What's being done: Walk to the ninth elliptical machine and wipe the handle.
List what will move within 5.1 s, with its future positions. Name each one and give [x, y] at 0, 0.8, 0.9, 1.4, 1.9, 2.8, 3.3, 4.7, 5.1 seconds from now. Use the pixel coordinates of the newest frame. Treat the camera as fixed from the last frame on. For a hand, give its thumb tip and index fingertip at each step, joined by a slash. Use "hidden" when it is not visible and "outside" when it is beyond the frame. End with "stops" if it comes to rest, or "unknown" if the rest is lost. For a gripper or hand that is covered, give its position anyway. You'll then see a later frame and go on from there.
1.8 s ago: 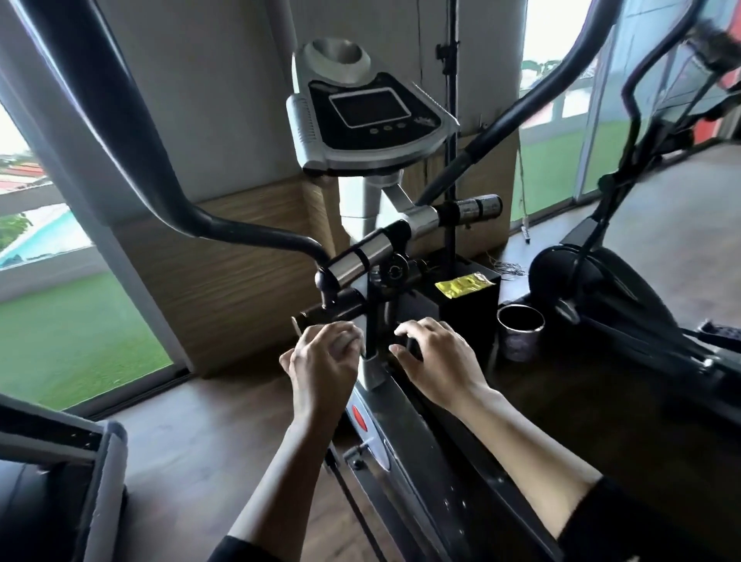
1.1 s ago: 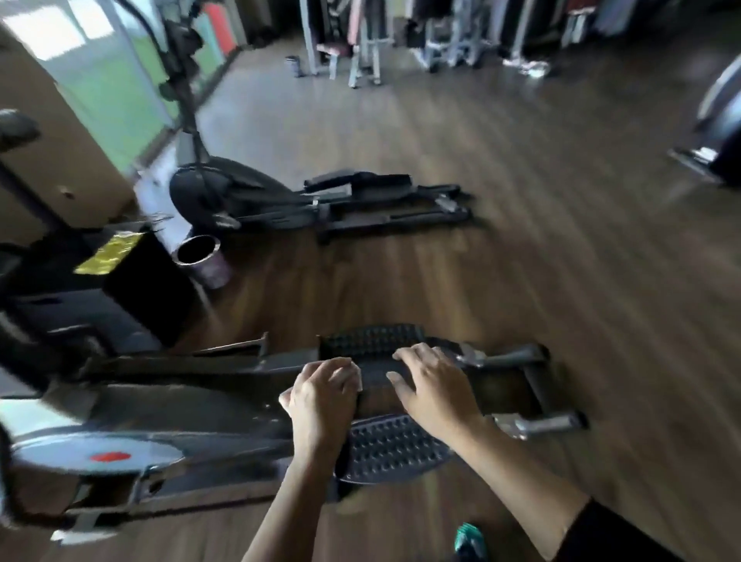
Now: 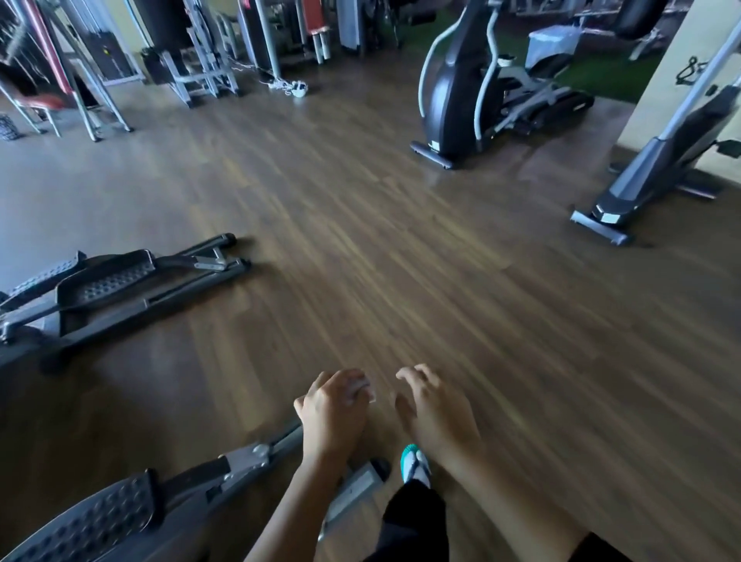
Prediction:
crumpled white wet wipe: [358, 387] [282, 190] [264, 182] [173, 193] outside outside outside hidden hidden
left hand: [370, 391]/[363, 360] [293, 193]/[280, 174] [274, 184]/[261, 167] [179, 195]/[167, 179] [6, 235]/outside outside outside unknown
right hand: [394, 392]/[394, 374] [310, 194]/[312, 201] [293, 192]/[294, 196] [194, 199]/[190, 200] [15, 223]/[8, 227] outside outside unknown

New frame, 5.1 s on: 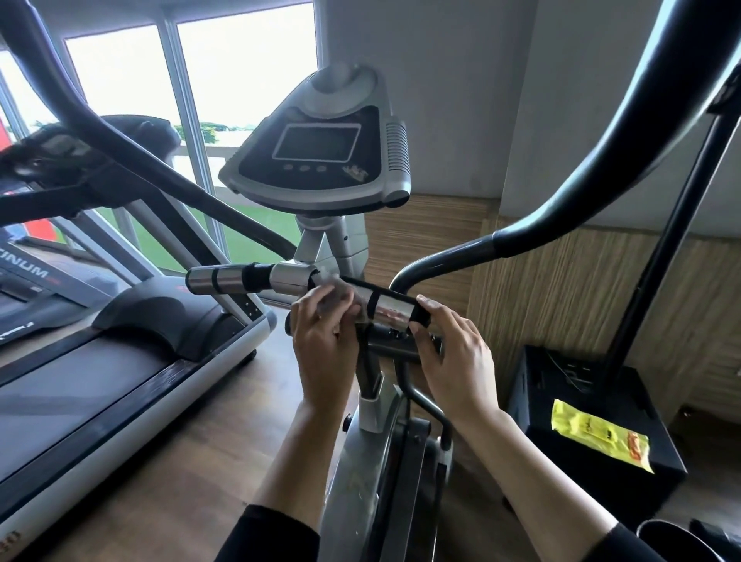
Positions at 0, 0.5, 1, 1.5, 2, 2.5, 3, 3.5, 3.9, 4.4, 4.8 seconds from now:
crumpled white wet wipe: [343, 295] [340, 313] [358, 322] [384, 288] [402, 294] [366, 289] [378, 331] [397, 342] [376, 330] [362, 322] [348, 286]
left hand: [352, 303]/[348, 289] [352, 311]/[345, 304] [361, 317]/[356, 310] [397, 303]/[397, 289] [401, 302]/[411, 289] [383, 304]/[383, 295] [383, 323]/[380, 319] [396, 333]/[388, 328] [375, 325]/[367, 321] [373, 317]/[363, 316] [370, 302]/[362, 288]

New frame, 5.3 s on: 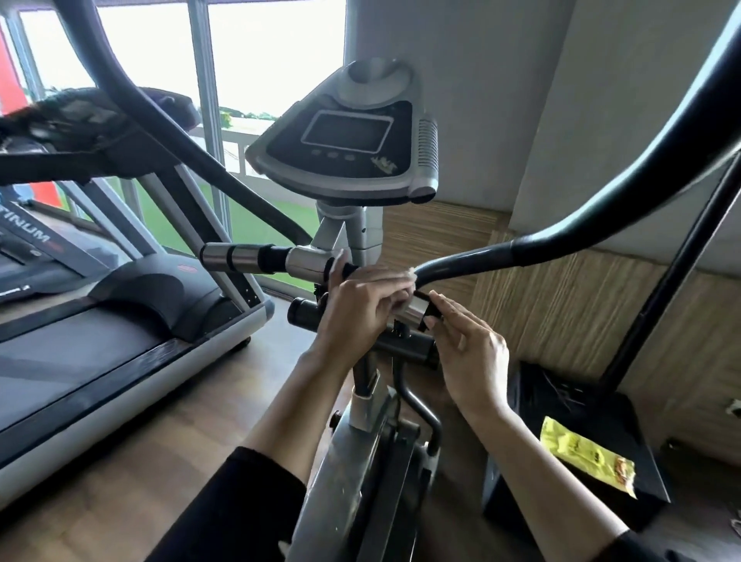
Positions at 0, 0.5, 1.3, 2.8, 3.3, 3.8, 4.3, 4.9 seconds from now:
crumpled white wet wipe: [402, 285] [381, 278] outside hidden outside hidden hidden hidden
left hand: [401, 287]/[413, 276] [390, 292]/[391, 282] outside unknown
right hand: [429, 319]/[432, 290] [439, 327]/[443, 303] outside unknown

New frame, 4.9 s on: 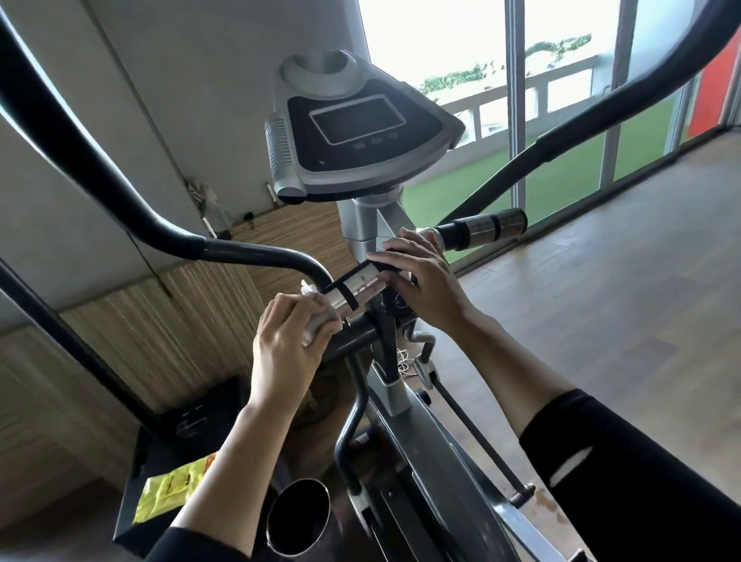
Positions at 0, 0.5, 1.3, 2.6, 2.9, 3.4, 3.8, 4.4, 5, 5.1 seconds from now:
crumpled white wet wipe: [316, 315] [331, 302] [347, 289] [360, 293] [335, 306] [359, 288] [354, 287] [351, 279] [327, 307] [324, 314]
left hand: [337, 323]/[322, 309] [348, 319]/[336, 304] [368, 292]/[359, 276] [374, 307]/[356, 278] [345, 325]/[337, 297] [368, 310]/[354, 284] [360, 313]/[351, 287] [364, 285]/[360, 275] [343, 317]/[336, 292] [336, 328]/[327, 304]
right hand: [380, 271]/[373, 251] [385, 273]/[375, 250] [389, 266]/[381, 247] [390, 273]/[384, 249] [388, 280]/[383, 250] [394, 280]/[388, 253] [394, 280]/[385, 252] [391, 273]/[381, 256] [391, 278]/[382, 253] [390, 279]/[381, 253]

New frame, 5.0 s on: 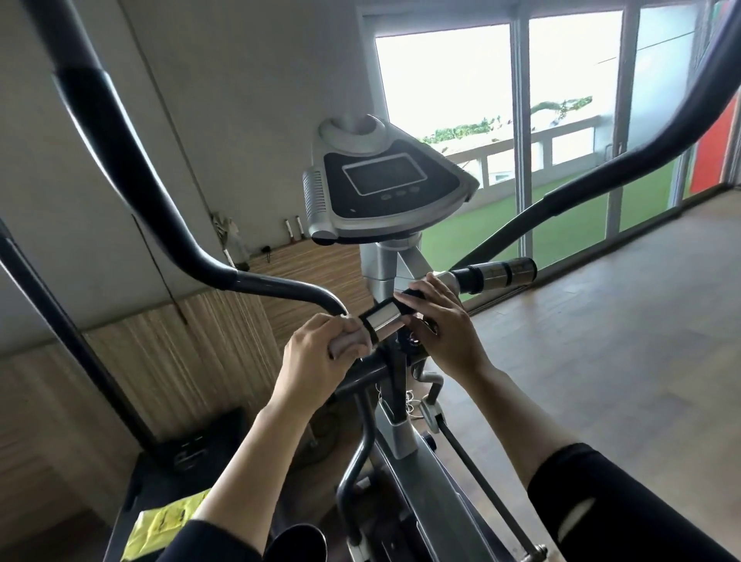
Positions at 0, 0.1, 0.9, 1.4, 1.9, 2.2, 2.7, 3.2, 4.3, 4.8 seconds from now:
crumpled white wet wipe: [348, 341] [345, 347] [475, 272] [491, 270] [498, 271] [494, 273] [499, 277] [511, 270] [521, 267] [511, 268]
left hand: [363, 351]/[357, 326] [356, 361]/[349, 338] [482, 276]/[484, 264] [496, 283]/[501, 266] [508, 278]/[508, 268] [500, 281]/[496, 264] [498, 292]/[497, 270] [519, 271]/[521, 271] [534, 279]/[529, 267] [523, 283]/[516, 268]
right hand: [408, 315]/[401, 292] [407, 316]/[400, 292] [521, 295]/[519, 275] [521, 279]/[521, 256] [515, 283]/[519, 258] [513, 287]/[520, 257] [512, 291]/[521, 256] [540, 272]/[532, 254] [530, 281]/[533, 251] [530, 282]/[529, 252]

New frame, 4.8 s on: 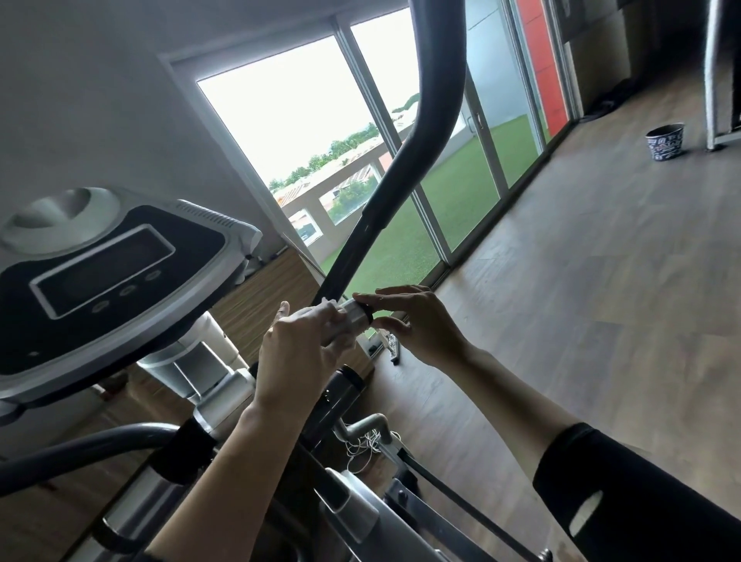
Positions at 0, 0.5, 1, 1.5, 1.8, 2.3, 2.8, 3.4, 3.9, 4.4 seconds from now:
crumpled white wet wipe: [336, 323] [350, 312] [350, 316] [347, 322] [335, 330] [304, 347] [303, 340] [340, 322] [307, 337] [300, 427]
left hand: [357, 336]/[343, 320] [366, 339]/[350, 313] [359, 343]/[342, 316] [355, 339]/[336, 316] [350, 353]/[335, 329] [320, 355]/[296, 318] [321, 371]/[311, 343] [336, 316]/[338, 304] [312, 352]/[318, 336] [320, 434]/[313, 410]
right hand: [375, 323]/[358, 290] [381, 320]/[359, 290] [385, 330]/[364, 287] [380, 329]/[362, 289] [376, 322]/[359, 289] [364, 317]/[350, 294] [368, 319]/[352, 296] [356, 310]/[344, 296] [362, 321]/[350, 296] [370, 403]/[360, 368]

